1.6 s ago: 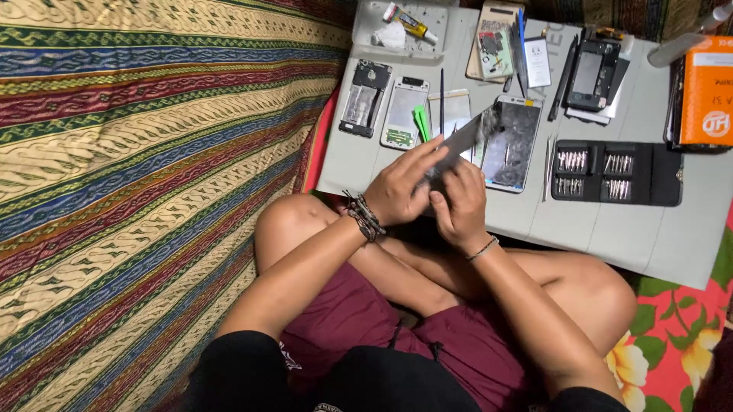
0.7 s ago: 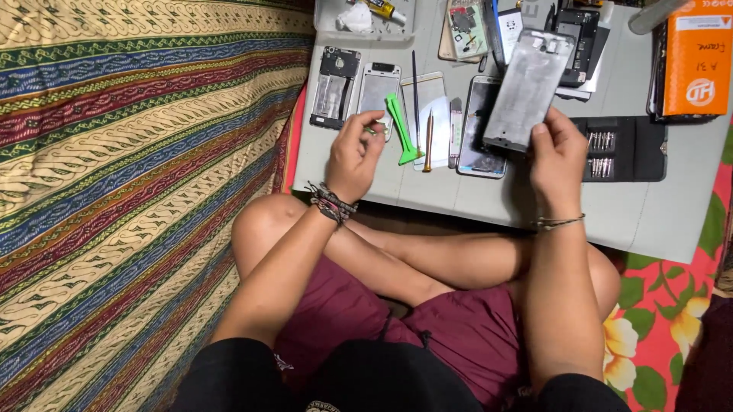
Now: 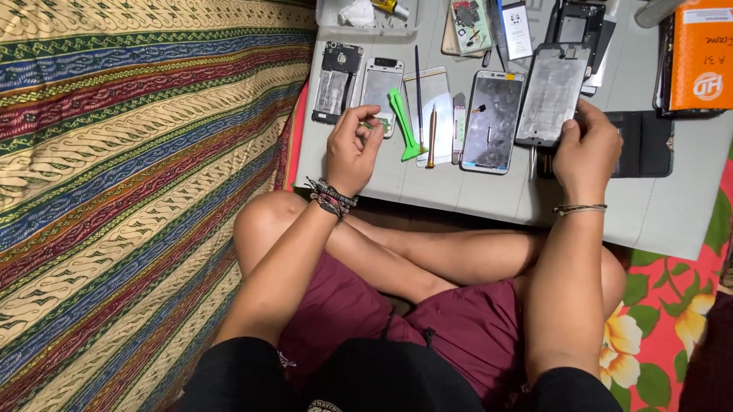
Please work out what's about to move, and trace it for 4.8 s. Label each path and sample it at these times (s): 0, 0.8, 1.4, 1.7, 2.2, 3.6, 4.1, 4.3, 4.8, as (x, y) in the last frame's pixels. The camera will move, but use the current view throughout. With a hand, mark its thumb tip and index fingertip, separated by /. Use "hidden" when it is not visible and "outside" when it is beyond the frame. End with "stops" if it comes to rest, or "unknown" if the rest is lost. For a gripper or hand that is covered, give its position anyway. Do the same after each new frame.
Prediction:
silver-backed phone display panel: (552, 95) (567, 92) stops
black and silver phone frame: (337, 82) (337, 82) (339, 83) (334, 83) (295, 78) (313, 87) (354, 96) (339, 102) (339, 107)
left hand: (380, 130)/(378, 110) (342, 110)/(332, 92) (348, 119)/(319, 86) (340, 123)/(305, 80) (295, 112)/(280, 93) (304, 124)/(289, 109) (350, 129)/(341, 115) (340, 136)/(328, 121) (318, 123)/(329, 123)
right hand: (574, 128)/(578, 104) (587, 127)/(596, 109) (444, 160)/(437, 151) (445, 161)/(440, 148) (450, 158)/(451, 146) (450, 153)/(448, 144) (359, 150)/(366, 117) (358, 135)/(363, 100) (367, 135)/(371, 103)

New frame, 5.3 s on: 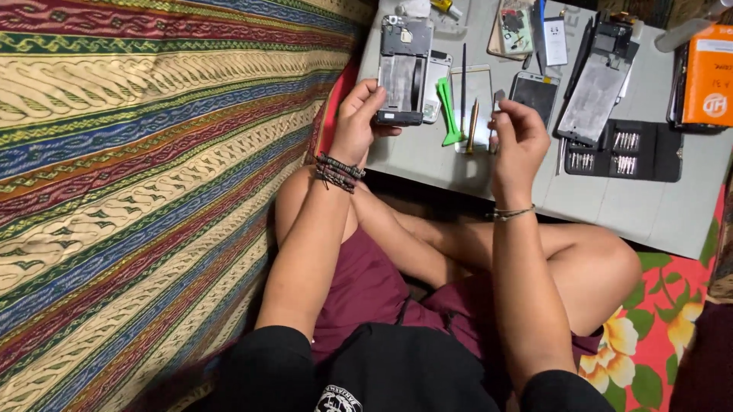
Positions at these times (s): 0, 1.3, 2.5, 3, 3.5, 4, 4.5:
black and silver phone frame: (403, 71) (397, 76) (388, 116) (395, 109) stops
gold precision screwdriver: (472, 126) (472, 126) (470, 141) (452, 166) (551, 160) hidden hidden
left hand: (380, 88)/(386, 92) (398, 99)/(393, 90) (411, 126)/(397, 118) (469, 126)/(471, 146) (579, 152)/(589, 156) (577, 167)/(580, 159) (579, 172)/(579, 159)
right hand: (502, 118)/(502, 105) (462, 160)/(472, 161) (472, 173)/(465, 170) (518, 173)/(519, 168) (599, 178)/(602, 173) stops

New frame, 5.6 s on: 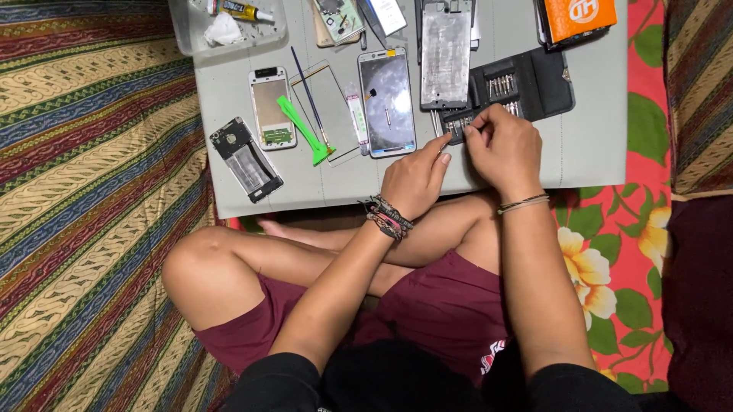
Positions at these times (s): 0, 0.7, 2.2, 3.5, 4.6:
gold precision screwdriver: hidden (386, 179) (457, 161) (453, 154) (456, 153)
left hand: (441, 157)/(447, 138) (386, 182)/(388, 197) (452, 151)/(464, 141) (451, 152)/(457, 136) (452, 152)/(458, 138)
right hand: (471, 135)/(477, 132) (392, 168)/(396, 172) (491, 126)/(487, 119) (513, 111)/(508, 104) (501, 108)/(505, 105)

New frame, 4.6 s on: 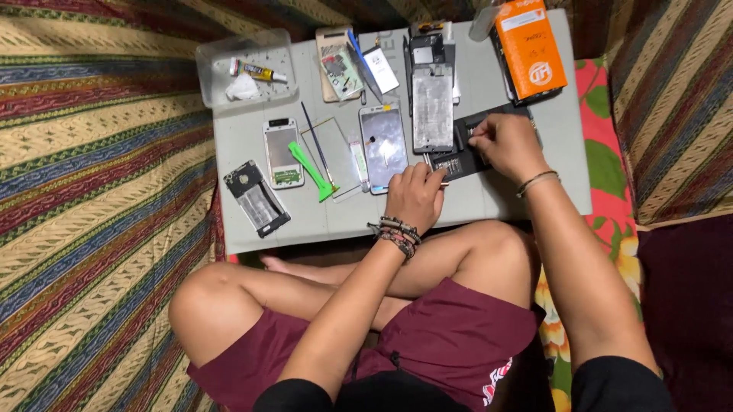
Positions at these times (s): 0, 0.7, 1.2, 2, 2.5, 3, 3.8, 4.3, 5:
gold precision screwdriver: (441, 184) (444, 182) (441, 182) (408, 198) (295, 190) (272, 202) (232, 217) (238, 203) (243, 210)
small metal screwdriver bit: hidden hidden hidden hidden (381, 156) (340, 169) (246, 199) (260, 191) (261, 196)
left hand: (438, 183)/(442, 171) (440, 183)/(445, 170) (439, 183)/(444, 170) (415, 188)/(419, 178) (307, 194)/(295, 183) (276, 205)/(277, 202) (229, 226)/(238, 205) (234, 209)/(244, 199) (252, 211)/(244, 204)
right hand: (477, 146)/(481, 144) (473, 141)/(486, 147) (475, 152)/(483, 155) (469, 152)/(474, 155) (384, 164)/(391, 155) (375, 162)/(383, 159) (253, 199)/(244, 188) (267, 184)/(261, 177) (265, 192)/(261, 185)

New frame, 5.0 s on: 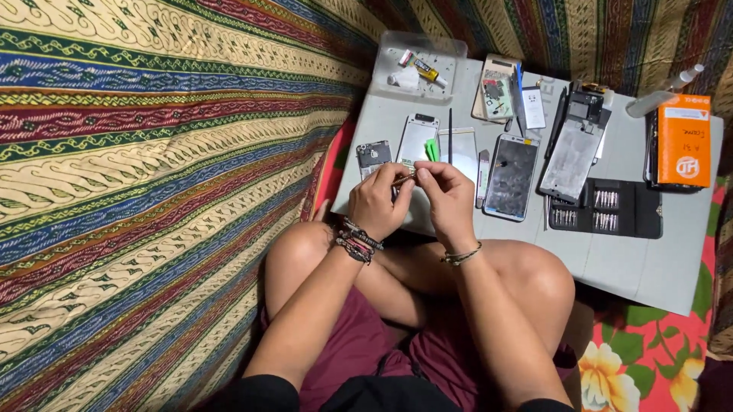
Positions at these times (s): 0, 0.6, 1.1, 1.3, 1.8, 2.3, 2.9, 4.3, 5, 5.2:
black and silver phone frame: (374, 165) (374, 165) (374, 165) (374, 165) (374, 165) (374, 165) (374, 165) (375, 168) (367, 158) (366, 151)
gold precision screwdriver: (403, 179) (399, 182) (393, 185) (396, 184) (400, 178) (421, 171) (430, 171) (467, 163) stops
left hand: (411, 182)/(406, 174) (401, 184)/(403, 179) (397, 188)/(399, 183) (398, 187)/(400, 184) (402, 186)/(401, 171) (404, 181)/(403, 182) (399, 175)/(396, 191) (389, 186)/(359, 147) (377, 187)/(350, 148) (371, 185)/(346, 147)
right hand: (421, 172)/(417, 165) (416, 173)/(414, 174) (409, 180)/(408, 180) (412, 178)/(411, 183) (416, 168)/(412, 178) (439, 161)/(429, 166) (428, 164)/(418, 173) (476, 156)/(457, 156) stops

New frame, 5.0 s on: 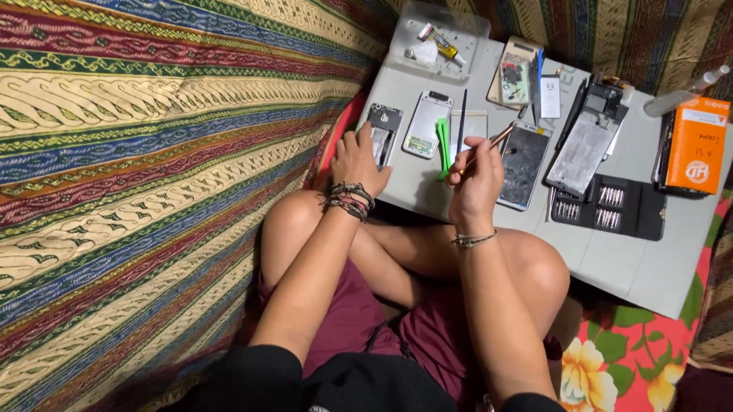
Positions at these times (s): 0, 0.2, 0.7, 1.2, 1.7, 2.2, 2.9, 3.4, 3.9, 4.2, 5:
black and silver phone frame: (381, 137) (381, 130) (377, 129) (372, 121) (369, 113) (390, 117) (376, 103) (380, 105) (400, 125) (397, 123) (374, 117)
gold precision screwdriver: (486, 148) (489, 145) (485, 148) (475, 137) (463, 138) (493, 202) (451, 154) (451, 147) (456, 149) (458, 149) (434, 147)
left hand: (389, 168)/(365, 125) (382, 165)/(361, 123) (382, 162)/(363, 139) (371, 134)/(365, 122) (390, 138)/(381, 119) (415, 144)/(414, 129) (402, 117)/(407, 116) (409, 121)/(414, 126) (417, 138)/(422, 140) (417, 142)/(422, 144) (398, 142)/(402, 138)
right hand: (492, 142)/(473, 142) (494, 141)/(474, 140) (488, 141)/(470, 142) (476, 142)/(456, 137) (459, 155)/(456, 144) (496, 213)/(491, 197) (453, 161)/(454, 149) (455, 148)/(454, 136) (461, 150)/(456, 146) (456, 151)/(458, 134) (440, 152)/(433, 138)

